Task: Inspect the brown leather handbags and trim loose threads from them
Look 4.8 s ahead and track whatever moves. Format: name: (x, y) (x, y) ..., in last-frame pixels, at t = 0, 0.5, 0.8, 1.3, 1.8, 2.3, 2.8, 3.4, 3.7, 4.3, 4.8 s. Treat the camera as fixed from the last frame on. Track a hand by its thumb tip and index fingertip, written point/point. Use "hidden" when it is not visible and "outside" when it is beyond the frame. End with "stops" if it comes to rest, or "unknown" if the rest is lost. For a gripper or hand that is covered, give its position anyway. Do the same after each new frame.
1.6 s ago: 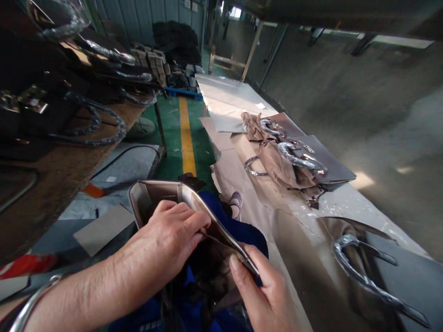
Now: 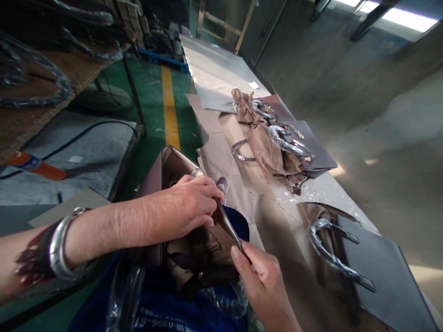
brown leather handbag: (192, 226) (189, 222) (191, 220) (188, 218) (188, 221) (188, 218) (188, 216) (196, 219) (192, 221) (194, 217) (194, 217)
left hand: (211, 213)/(209, 219) (219, 211)/(212, 210) (221, 211)/(213, 210) (221, 209)/(211, 207) (200, 197)/(196, 199) (204, 193)/(196, 198) (193, 211)/(183, 220) (209, 233)/(201, 239) (202, 230)/(188, 240) (207, 215)/(193, 219) (210, 213)/(198, 217)
right hand: (235, 250)/(230, 266) (234, 257)/(235, 273) (225, 261)/(226, 251) (226, 238)/(237, 261) (229, 240)/(238, 263) (222, 248)/(233, 262) (226, 241)/(238, 257) (225, 243)/(234, 256) (224, 248)/(229, 253) (226, 245)/(236, 263) (226, 243)/(239, 265)

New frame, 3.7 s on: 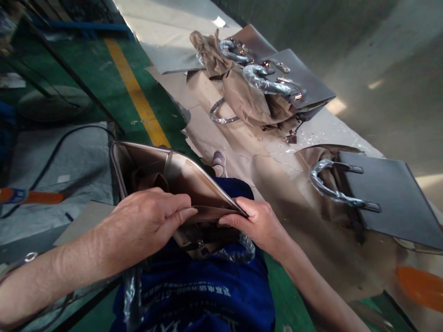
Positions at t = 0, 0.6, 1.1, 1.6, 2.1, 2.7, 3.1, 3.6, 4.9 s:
left hand: (189, 208)/(180, 221) (193, 193)/(183, 200) (195, 190)/(187, 197) (195, 188)/(192, 193) (190, 172)/(186, 176) (197, 170)/(188, 175) (200, 170)/(195, 172) (201, 172)/(194, 177) (199, 169)/(194, 173)
right hand: (220, 218)/(229, 220) (220, 215)/(235, 228) (220, 213)/(238, 229) (223, 211)/(236, 228) (223, 213)/(234, 226) (223, 213)/(235, 226) (224, 214)/(234, 226) (230, 209)/(236, 220) (219, 196)/(232, 206)

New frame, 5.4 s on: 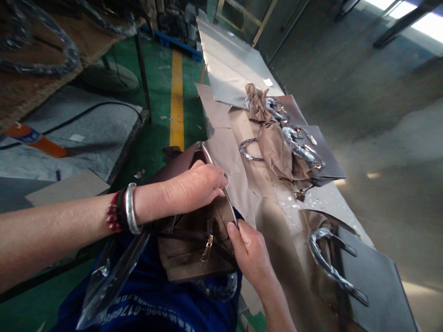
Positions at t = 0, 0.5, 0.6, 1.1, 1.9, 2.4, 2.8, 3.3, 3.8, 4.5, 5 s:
left hand: (222, 192)/(216, 193) (220, 192)/(218, 194) (222, 192)/(221, 192) (223, 193)/(222, 193) (222, 193)/(223, 189) (222, 194)/(222, 190) (222, 193)/(220, 189) (219, 198)/(223, 199) (213, 191)/(208, 192) (217, 193)/(208, 196) (214, 194)/(212, 195)
right hand: (229, 226)/(236, 242) (230, 228)/(237, 246) (231, 230)/(237, 246) (230, 228)/(236, 246) (225, 220)/(232, 233) (231, 220)/(231, 236) (222, 206)/(226, 218) (226, 206)/(226, 220) (211, 224)/(230, 228) (216, 226)/(225, 225) (225, 233)/(227, 222)

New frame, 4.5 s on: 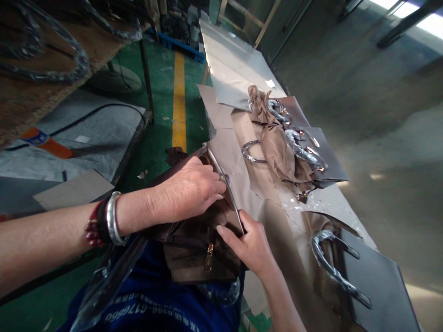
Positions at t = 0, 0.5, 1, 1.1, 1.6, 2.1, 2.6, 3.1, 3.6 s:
brown leather handbag: (199, 223) (199, 216) (201, 216) (202, 219) (196, 221) (193, 216) (198, 226) (199, 221) (201, 227)
left hand: (221, 195)/(213, 198) (218, 197)/(216, 197) (223, 195)/(217, 194) (223, 195)/(216, 195) (226, 195)/(222, 196) (222, 192)/(218, 192) (224, 191)/(222, 195) (225, 199)/(218, 203) (219, 187)/(212, 187)
right hand: (220, 228)/(229, 227) (229, 235)/(231, 224) (238, 228)/(241, 247) (237, 228)/(242, 245) (234, 219)/(239, 236) (225, 217)/(234, 233) (231, 220)/(234, 239) (224, 209)/(226, 213) (224, 210)/(219, 204)

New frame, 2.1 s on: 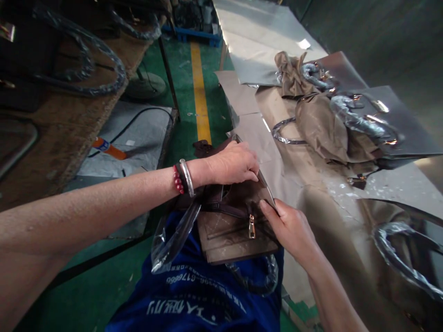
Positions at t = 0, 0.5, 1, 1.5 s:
brown leather handbag: (228, 203) (236, 213) (235, 208) (238, 214)
left hand: (257, 179)/(252, 179) (260, 178)/(257, 182) (260, 186)/(253, 190) (254, 173)/(246, 174)
right hand: (262, 205)/(273, 221) (270, 207)/(274, 227) (260, 197)/(262, 201) (261, 197)/(254, 191)

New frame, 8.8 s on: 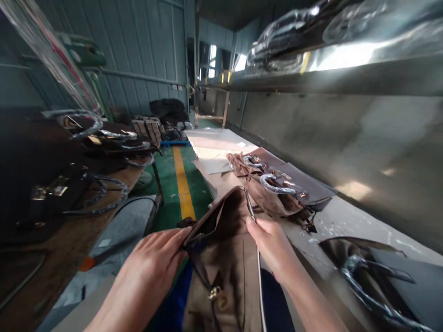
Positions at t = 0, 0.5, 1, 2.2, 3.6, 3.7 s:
brown leather handbag: (221, 267) (235, 294) (231, 327) (221, 288) stops
left hand: (181, 249)/(190, 229) (192, 248)/(202, 254) (203, 275)/(210, 287) (216, 253)/(220, 242) (211, 243)/(212, 246) (212, 244)/(212, 246)

